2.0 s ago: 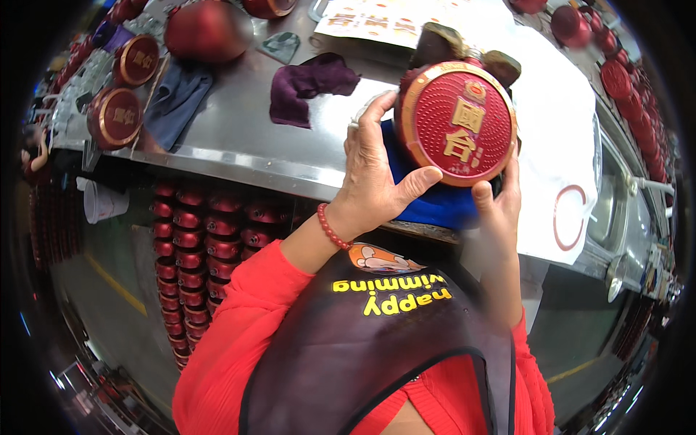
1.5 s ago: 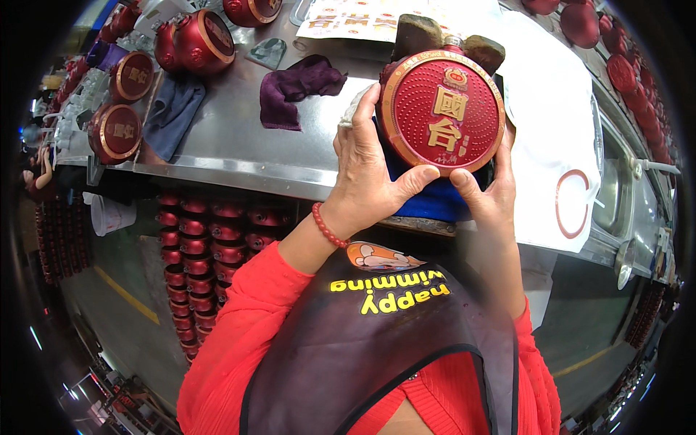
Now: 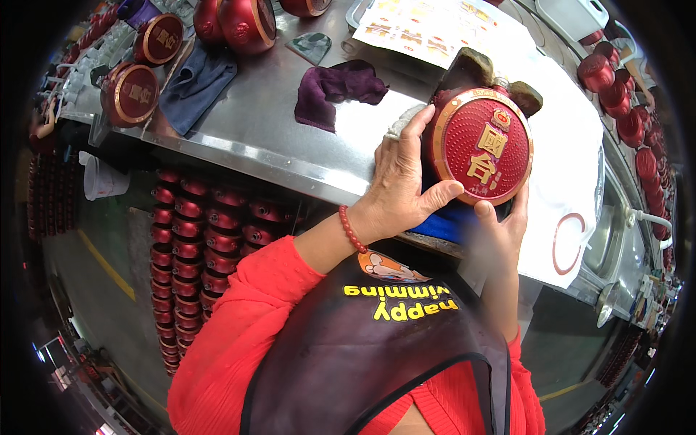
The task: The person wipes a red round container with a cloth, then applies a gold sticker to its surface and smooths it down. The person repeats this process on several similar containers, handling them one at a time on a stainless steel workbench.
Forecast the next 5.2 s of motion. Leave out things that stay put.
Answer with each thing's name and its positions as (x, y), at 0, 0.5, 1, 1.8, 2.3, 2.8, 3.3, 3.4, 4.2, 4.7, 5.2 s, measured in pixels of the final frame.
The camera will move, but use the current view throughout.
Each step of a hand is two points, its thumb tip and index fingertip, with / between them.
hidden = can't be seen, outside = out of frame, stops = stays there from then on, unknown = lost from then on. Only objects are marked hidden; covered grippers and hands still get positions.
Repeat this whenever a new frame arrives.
left hand: (461, 196)/(426, 107) (439, 161)/(418, 116) (435, 157)/(416, 153) (452, 184)/(418, 136) (449, 181)/(419, 135) (450, 190)/(416, 129) (450, 193)/(413, 116) (450, 191)/(414, 114) (447, 247)/(447, 184) (480, 161)/(478, 90) (506, 203)/(533, 168)
right hand: (477, 199)/(510, 158) (478, 200)/(510, 160) (478, 201)/(511, 160) (476, 201)/(510, 159) (477, 200)/(508, 160) (475, 199)/(520, 161) (475, 198)/(521, 160) (487, 197)/(517, 160) (490, 194)/(514, 161) (482, 204)/(507, 165) (476, 202)/(504, 167)

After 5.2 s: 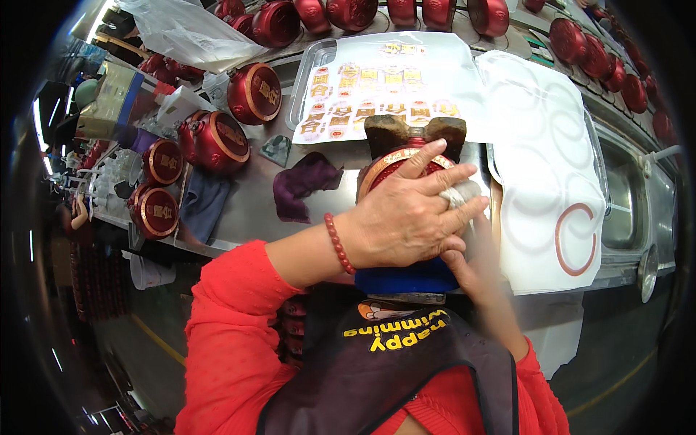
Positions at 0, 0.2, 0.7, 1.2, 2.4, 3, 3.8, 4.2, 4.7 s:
red round bottle with gold rim: (411, 194) (414, 196) (413, 201) (417, 207) (412, 198) (415, 195) (426, 200) (424, 194) (420, 195)
purple cloth: (303, 183) (303, 183) (303, 183) (303, 183) (303, 183) (303, 183) (303, 183) (303, 183) (322, 196)
green scraper: hidden (511, 230) (471, 172) (421, 148) (479, 205) (411, 251) (425, 144) (507, 194) hidden
left hand: (459, 244)/(478, 198) (431, 274)/(449, 225) (402, 253)/(351, 177) (404, 255)/(355, 185) (394, 247)/(345, 176) (344, 241)/(349, 175) (398, 253)/(360, 188) (390, 236)/(361, 180) (302, 187)/(301, 177)
right hand: (445, 246)/(471, 198) (496, 233)/(509, 208) (468, 173)/(468, 153) (417, 133)/(410, 109) (474, 210)/(485, 198) (425, 255)/(424, 248) (409, 124)/(433, 116) (504, 177)/(511, 172) (448, 251)/(475, 197)

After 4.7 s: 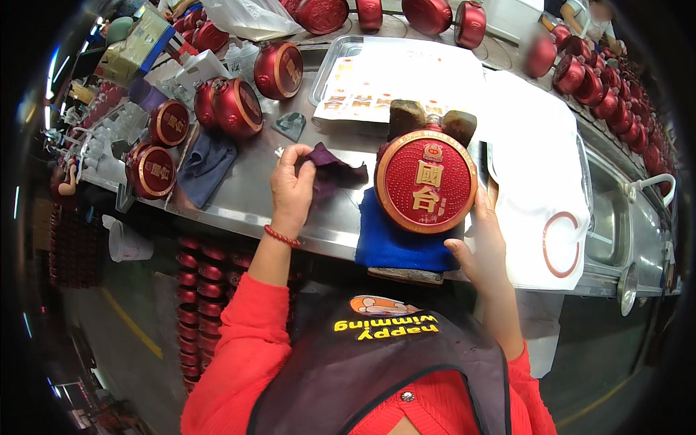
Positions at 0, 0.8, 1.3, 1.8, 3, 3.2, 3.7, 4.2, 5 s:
purple cloth: (332, 172) (384, 193) (416, 207) (427, 161) (429, 195) (431, 194) (419, 199) (425, 220) (445, 179)
left hand: (314, 161)/(315, 150) (377, 215)/(383, 192) (444, 246)/(464, 224) (409, 177)/(431, 160) (409, 196)/(426, 186) (410, 197)/(425, 186) (396, 202)/(417, 191) (396, 224)/(421, 215) (420, 182)/(436, 165)
right hand: (446, 237)/(476, 188) (446, 231)/(474, 186) (462, 230)/(483, 185) (452, 236)/(473, 189) (452, 233)/(471, 186) (452, 235)/(471, 187) (453, 234)/(472, 186) (452, 233)/(472, 186) (444, 235)/(460, 190)

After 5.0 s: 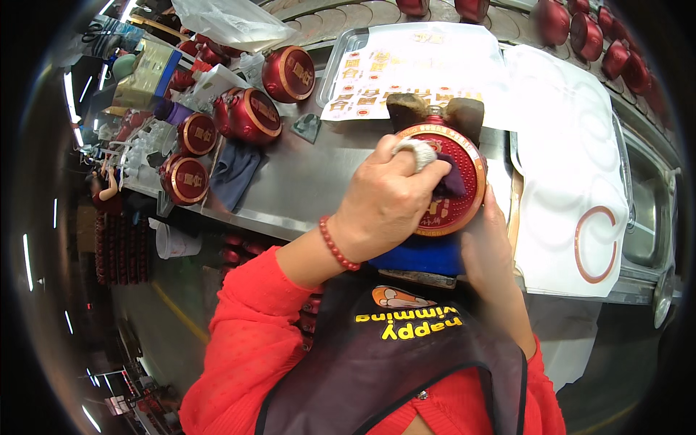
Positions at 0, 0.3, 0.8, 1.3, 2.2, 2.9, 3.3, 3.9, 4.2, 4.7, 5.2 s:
red round bottle with gold rim: (432, 178) (431, 180) (433, 179) (432, 175) (428, 171) (434, 169) (439, 168) (438, 170) (447, 177) (209, 228) (181, 225)
purple cloth: (449, 178) (442, 156) (451, 164) (453, 189) (402, 199) (374, 167) (399, 214) (362, 186) (333, 190) stops
left hand: (424, 182)/(440, 163) (421, 165)/(436, 142) (422, 176)/(441, 153) (424, 201)/(445, 183) (439, 242)/(465, 220) (376, 147)/(385, 133) (418, 252)/(436, 229) (351, 166)/(351, 144) (427, 179)/(409, 135) (204, 238)/(189, 229) (189, 227)/(166, 234)
right hand: (466, 233)/(481, 184) (466, 235)/(480, 185) (467, 237)/(482, 184) (469, 233)/(488, 182) (473, 232)/(486, 182) (475, 230)/(490, 179) (476, 229)/(494, 178) (478, 232)/(490, 183) (488, 234)/(493, 190) (370, 184)/(324, 175) (261, 174)/(262, 168)

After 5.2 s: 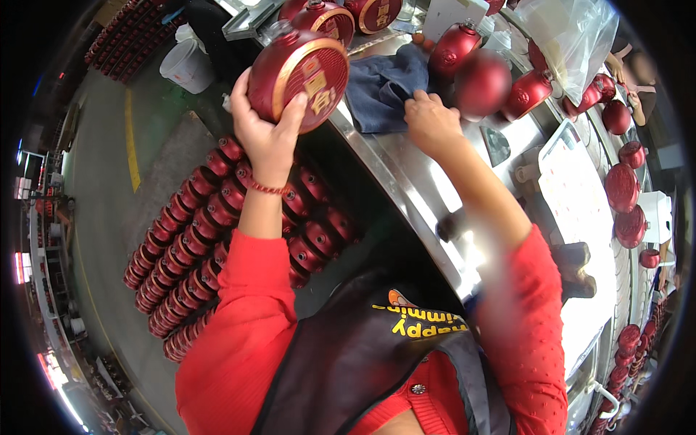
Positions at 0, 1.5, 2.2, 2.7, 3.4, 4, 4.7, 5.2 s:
red round bottle with gold rim: (299, 82) (381, 42) stops
purple cloth: (455, 225) (455, 225) (455, 225) (455, 225) (455, 225) (455, 225) (465, 169) (468, 189)
blue-gray cloth: (385, 89) (606, 329) (541, 312) (557, 260) hidden hidden hidden hidden
red round bottle: hidden hidden (658, 182) (658, 182) (658, 182) (658, 182) (626, 223) (630, 248)
left hand: (304, 95)/(256, 69) (589, 179)/(593, 178) (603, 225)/(596, 237) (545, 117)/(529, 139) (208, 138)/(238, 125) (478, 208)/(484, 212) (449, 194)/(460, 177) (518, 229)/(532, 211)
right hand: (409, 119)/(411, 113) (646, 330)/(633, 284) (581, 273)/(599, 270) (596, 258)/(627, 210) unknown

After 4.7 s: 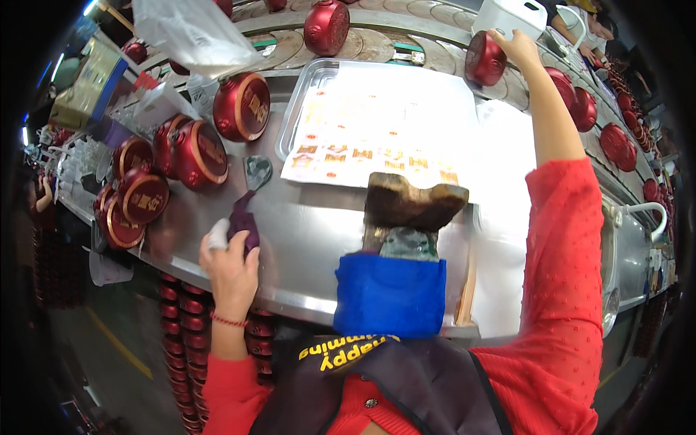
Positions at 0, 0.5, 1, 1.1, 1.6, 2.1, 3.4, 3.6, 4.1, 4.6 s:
purple cloth: (244, 223) (238, 248) stops
red round bottle: (485, 59) (515, 74) (465, 263) (422, 268) (407, 251) stops
left hand: (252, 250)/(246, 233) (298, 235)/(292, 210) (441, 284)/(437, 186) (417, 281)/(408, 210) (391, 251)/(371, 210) (388, 252)/(370, 211) (406, 284)/(356, 220) (405, 283)/(356, 219) (405, 284)/(355, 219) (395, 258)/(363, 209)
right hand: (493, 35)/(511, 35) (530, 49)/(537, 51) (547, 186)/(512, 172) (499, 193)/(474, 179) (450, 94)/(430, 90) (471, 96)/(479, 101) (412, 236)/(422, 225) (412, 239)/(423, 227) (414, 238)/(426, 230) (456, 216)/(457, 198)

